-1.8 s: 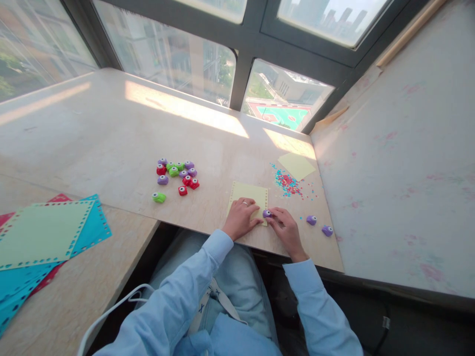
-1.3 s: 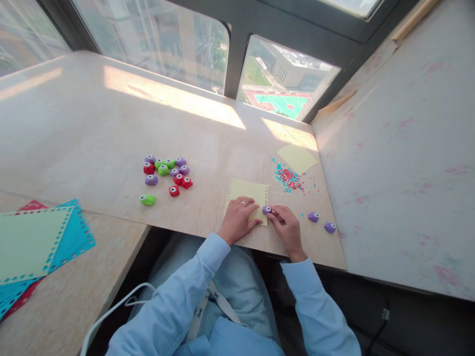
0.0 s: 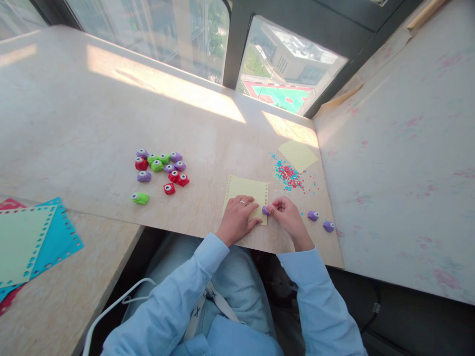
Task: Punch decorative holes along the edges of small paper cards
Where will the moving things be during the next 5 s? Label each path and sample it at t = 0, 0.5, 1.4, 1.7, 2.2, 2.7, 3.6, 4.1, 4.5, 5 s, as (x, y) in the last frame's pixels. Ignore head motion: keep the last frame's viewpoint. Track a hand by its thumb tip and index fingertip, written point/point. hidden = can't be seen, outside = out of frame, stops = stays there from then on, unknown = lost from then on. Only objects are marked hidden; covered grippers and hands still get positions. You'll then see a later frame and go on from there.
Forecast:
purple craft punch: (266, 211) (266, 210) (275, 210) (294, 215) (306, 220) stops
left hand: (260, 221)/(259, 208) (260, 221)/(259, 208) (258, 219)/(258, 208) (258, 219)/(257, 209) (259, 215)/(259, 213) (171, 187)/(173, 182) (169, 194)/(174, 182) (179, 188)/(178, 176) (176, 187)/(177, 174) (171, 174)/(173, 164)
right hand: (266, 206)/(272, 206) (266, 207)/(269, 205) (275, 211)/(270, 204) (296, 215)/(294, 208) (283, 220)/(278, 211) (276, 218)/(272, 215) stops

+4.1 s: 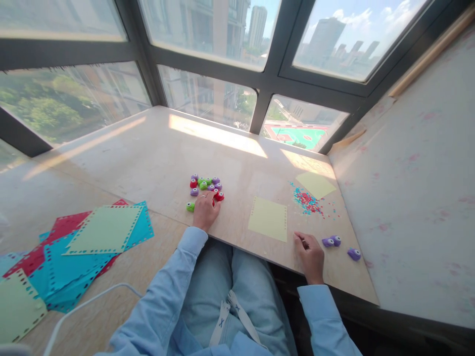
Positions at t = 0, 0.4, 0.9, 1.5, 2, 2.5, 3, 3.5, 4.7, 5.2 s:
green craft punch: (203, 186) (203, 186) hidden hidden hidden hidden hidden (204, 181) (244, 215) (244, 215)
left hand: (218, 201)/(217, 193) (216, 201)/(218, 191) (213, 191)/(215, 184) (220, 188)/(223, 187) (211, 190)/(218, 182) (207, 192)/(210, 182) (204, 188)/(205, 183) (207, 183)/(208, 182) (247, 216)/(248, 209) (241, 214)/(243, 206)

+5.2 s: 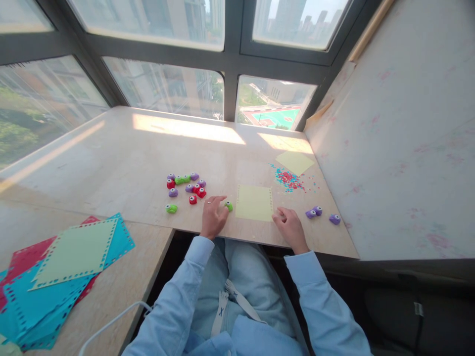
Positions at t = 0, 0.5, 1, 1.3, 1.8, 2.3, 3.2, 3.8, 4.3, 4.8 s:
green craft punch: (228, 206) (226, 205) (232, 206) (233, 207) stops
left hand: (224, 205)/(226, 198) (223, 207)/(224, 193) (233, 210)/(235, 201) (233, 210)/(237, 201) (234, 211)/(237, 202) (234, 210)/(237, 201) (230, 208)/(235, 200) (235, 207)/(232, 201) (237, 213)/(237, 207) (236, 213)/(235, 207)
right hand: (275, 215)/(276, 209) (274, 214)/(275, 208) (271, 213)/(270, 211) (268, 213)/(266, 211) (262, 202)/(255, 199) (271, 204)/(270, 206) (269, 202)/(267, 204) (269, 205)/(269, 196) (262, 216)/(258, 211) (264, 217)/(260, 211)

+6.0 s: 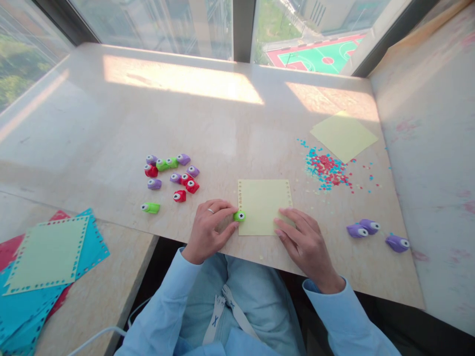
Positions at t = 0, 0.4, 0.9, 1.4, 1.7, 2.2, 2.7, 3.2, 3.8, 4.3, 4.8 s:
green craft punch: (240, 216) (240, 214) (239, 215) (238, 216) (240, 216) (240, 217) (241, 217) (242, 216) (234, 213) (231, 215) (242, 226)
left hand: (237, 222)/(239, 212) (237, 220)/(238, 211) (237, 220)/(239, 211) (232, 203)/(235, 200) (241, 203)/(237, 200) (243, 205)/(237, 201) (242, 207)/(235, 205) (241, 208)/(236, 209) (243, 201)/(231, 203) (233, 203)/(230, 206) (249, 229)/(241, 222)
right hand: (281, 231)/(273, 223) (280, 231)/(273, 223) (280, 231)/(273, 222) (304, 223)/(300, 213) (310, 220)/(304, 215) (315, 221)/(302, 218) (314, 221)/(301, 218) (313, 221)/(299, 220) (298, 226)/(291, 222) (300, 223)/(295, 220) (303, 252)/(293, 237)

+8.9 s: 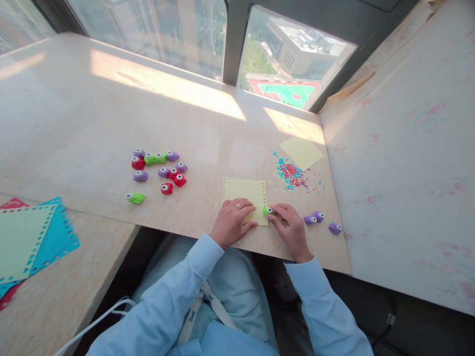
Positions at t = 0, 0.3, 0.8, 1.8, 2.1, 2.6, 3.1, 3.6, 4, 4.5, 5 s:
green craft punch: (267, 211) (266, 212) (267, 214) (265, 214) (266, 214) (266, 214) (267, 214) (297, 219) stops
left hand: (256, 223)/(257, 211) (257, 223)/(258, 211) (258, 223)/(257, 211) (257, 224)/(257, 211) (257, 224)/(257, 212) (257, 224)/(257, 213) (256, 224)/(256, 213) (255, 223)/(256, 213) (230, 213)/(234, 212) (154, 198)/(156, 190) (170, 197)/(162, 184)
right hand: (271, 215)/(268, 208) (270, 216)/(267, 209) (270, 217)/(269, 211) (268, 210)/(273, 213) (268, 211)/(271, 210) (266, 211)/(269, 207) (265, 215)/(265, 210) (295, 222)/(290, 214) (271, 227)/(268, 223) stops

